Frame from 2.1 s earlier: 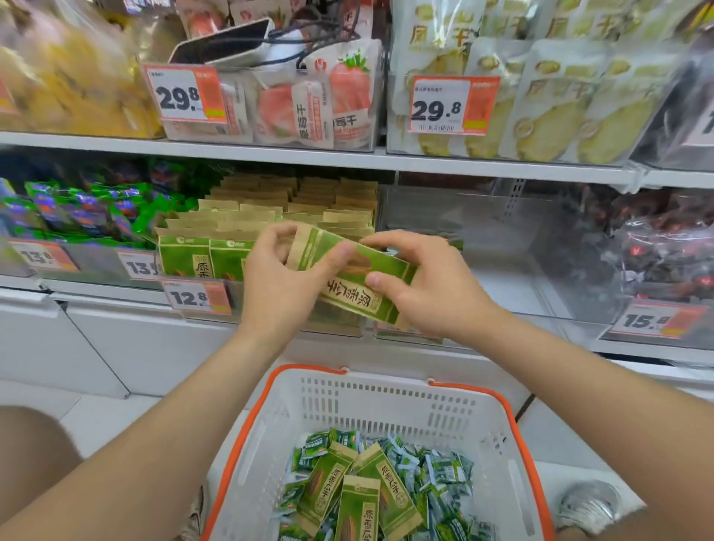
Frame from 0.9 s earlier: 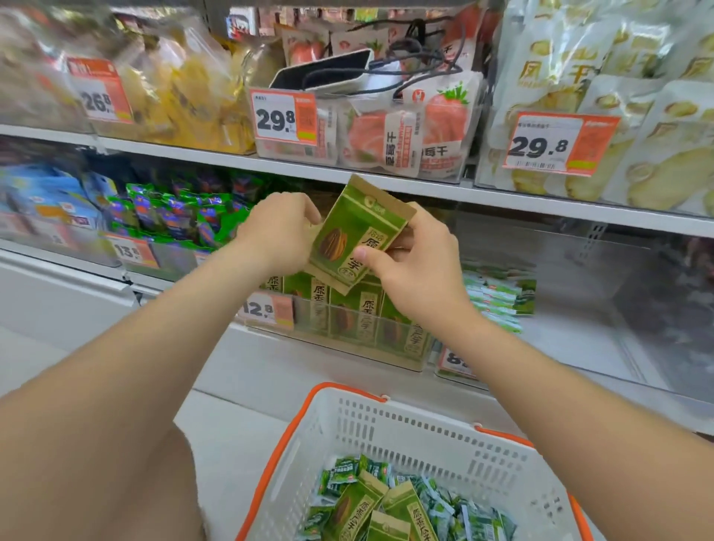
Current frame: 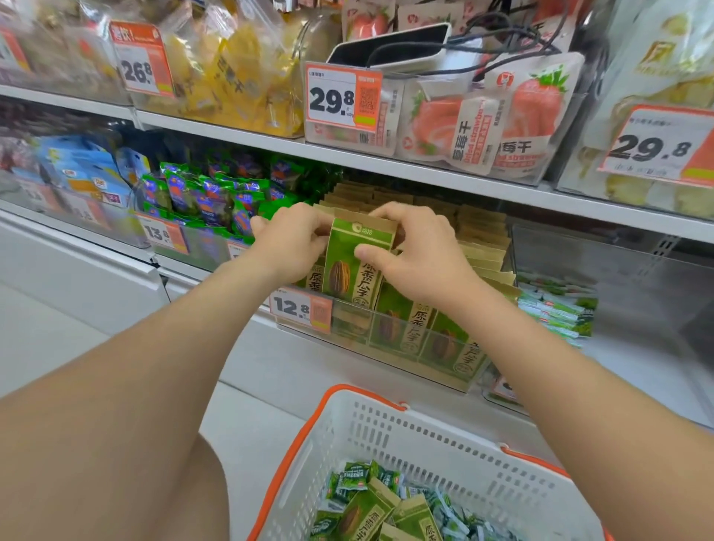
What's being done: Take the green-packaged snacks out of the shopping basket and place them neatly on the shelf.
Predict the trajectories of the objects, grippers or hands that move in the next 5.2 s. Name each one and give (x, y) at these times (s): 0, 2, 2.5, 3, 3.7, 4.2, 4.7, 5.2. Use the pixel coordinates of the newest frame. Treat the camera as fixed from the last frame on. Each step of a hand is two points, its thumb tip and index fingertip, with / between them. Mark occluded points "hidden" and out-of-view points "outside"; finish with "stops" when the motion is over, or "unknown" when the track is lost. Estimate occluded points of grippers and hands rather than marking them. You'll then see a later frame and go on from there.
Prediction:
green and tan sunflower seed bag: (355, 265) (346, 299) stops
green and tan sunflower seed bag: (398, 535) outside (372, 485) (426, 337) (384, 241) (304, 253) (301, 258) (307, 261)
right hand: (351, 241)/(363, 224) outside/(398, 517) (389, 461)/(409, 459) (445, 348)/(444, 333) (376, 266)/(405, 237) (298, 258)/(312, 218) (284, 243)/(299, 215) (291, 240)/(306, 214)

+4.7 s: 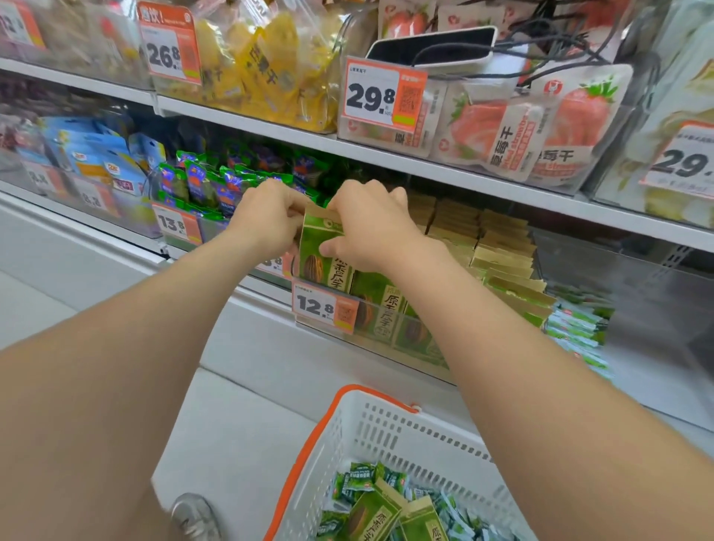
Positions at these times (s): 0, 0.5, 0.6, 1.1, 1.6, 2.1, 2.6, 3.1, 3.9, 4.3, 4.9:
green and tan sunflower seed bag: (325, 257) (330, 259) (327, 265) (321, 266) (334, 278) stops
green and tan sunflower seed bag: (421, 523) (421, 523) (421, 523) (421, 523) (421, 523) (421, 523) outside outside (466, 425) (523, 279) (423, 228)
left hand: (297, 217)/(319, 221) (311, 215)/(325, 217) (307, 213)/(322, 216) (314, 225)/(326, 229) (401, 277)/(401, 237) (440, 307)/(445, 277) unknown
right hand: (317, 241)/(332, 213) (323, 238)/(338, 212) (320, 240)/(336, 216) (321, 269)/(348, 259) (457, 270)/(483, 245) (484, 331)/(476, 299) (460, 537)/(452, 538) outside (495, 389)/(491, 383) (537, 253)/(554, 244) (441, 210)/(440, 221)

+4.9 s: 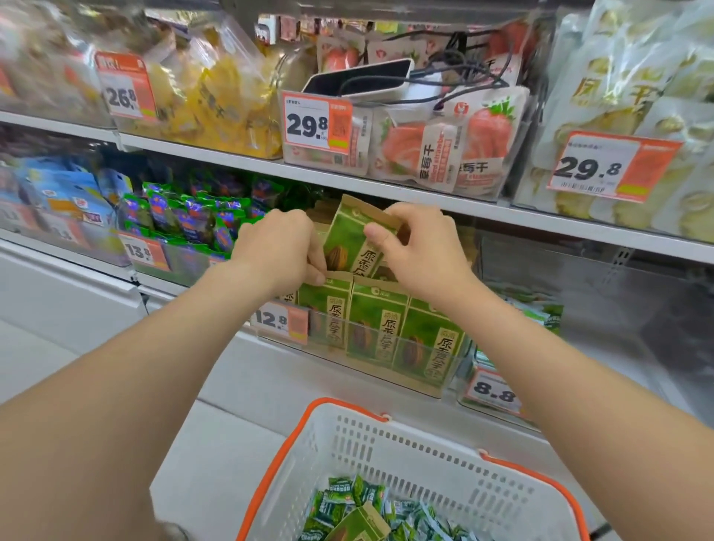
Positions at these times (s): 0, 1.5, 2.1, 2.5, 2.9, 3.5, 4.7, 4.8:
green and tan sunflower seed bag: (357, 240) (327, 261) (336, 264) (331, 268) (333, 267) (335, 273) hidden hidden
left hand: (325, 279)/(324, 272) (314, 238)/(328, 242) (320, 264)/(320, 269) (319, 280)/(318, 276) (308, 281)/(320, 252) (323, 268)/(319, 279) (358, 283)/(351, 276) (354, 283)/(353, 266)
right hand: (368, 222)/(371, 232) (328, 264)/(339, 263) (336, 266)/(360, 267) (330, 265)/(338, 258) (331, 230)/(334, 246) (337, 252)/(335, 257) (376, 278)/(398, 276) (384, 275)/(403, 267)

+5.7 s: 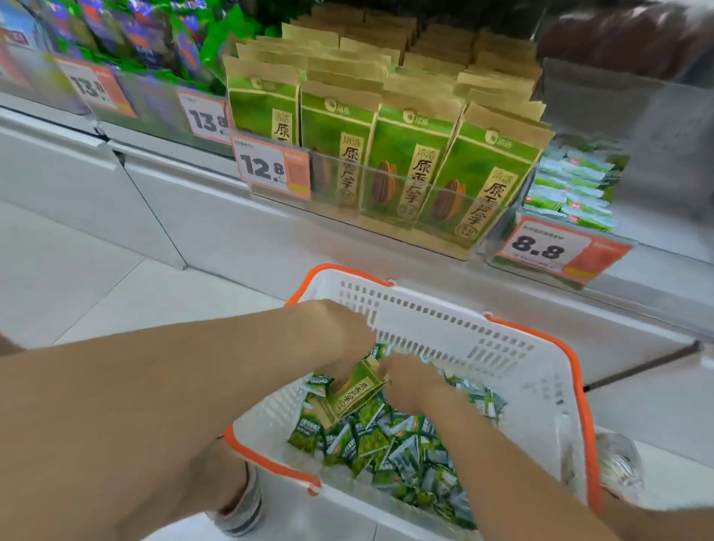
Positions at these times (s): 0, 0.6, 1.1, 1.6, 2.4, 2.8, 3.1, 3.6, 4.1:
green and tan sunflower seed bag: (349, 394) (345, 394) (363, 328) (405, 235) outside (254, 9) (245, 24) (271, 45) (281, 60)
right hand: (398, 383)/(385, 376) (376, 377)/(385, 364) (390, 298)/(375, 281) (449, 193)/(460, 184) outside (252, 3)/outside (264, 55)/(281, 11) (292, 36)/(277, 39) (300, 43)/(293, 49)

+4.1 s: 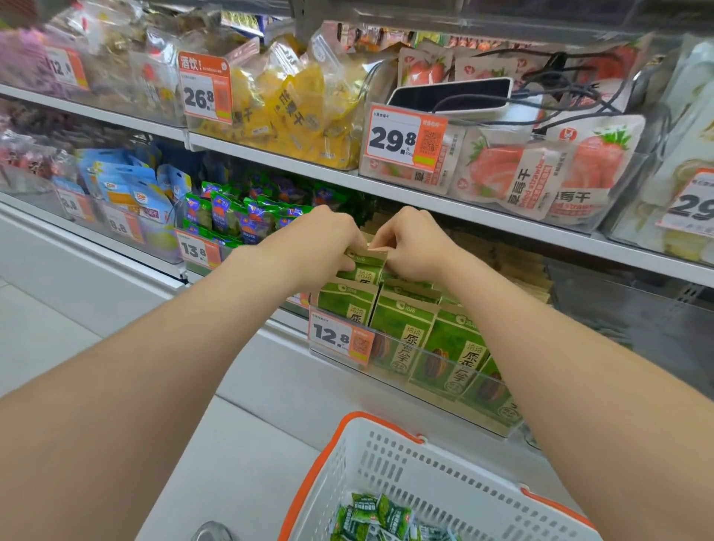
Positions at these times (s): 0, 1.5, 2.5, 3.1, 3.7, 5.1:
left hand: (352, 261)/(365, 262) (358, 302)/(368, 270) (418, 294)/(403, 251) (551, 496)/(527, 484) outside (643, 402)/(628, 353)
right hand: (376, 254)/(370, 257) (394, 291)/(410, 279) (466, 310)/(472, 276) (550, 531)/outside outside (681, 389)/(693, 396)

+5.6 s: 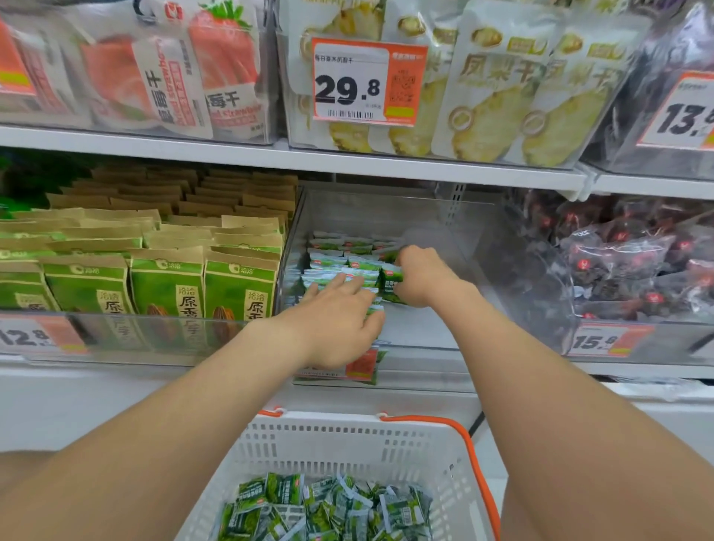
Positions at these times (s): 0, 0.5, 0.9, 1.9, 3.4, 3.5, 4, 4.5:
small green and white snack packet: hidden hidden hidden hidden (425, 402) (426, 357) (428, 283) (399, 282)
left hand: (379, 311)/(373, 290) (380, 313)/(373, 291) (381, 302)/(366, 299) (389, 540)/outside (407, 393)/(418, 378) (413, 370)/(411, 350) (388, 328)/(382, 328) (378, 326)/(376, 305)
right hand: (404, 285)/(404, 266) (394, 276)/(413, 264) (408, 298)/(402, 300) (469, 537)/(463, 537) (431, 414)/(441, 392) (427, 370)/(439, 365) (436, 291)/(437, 281) (405, 285)/(413, 275)

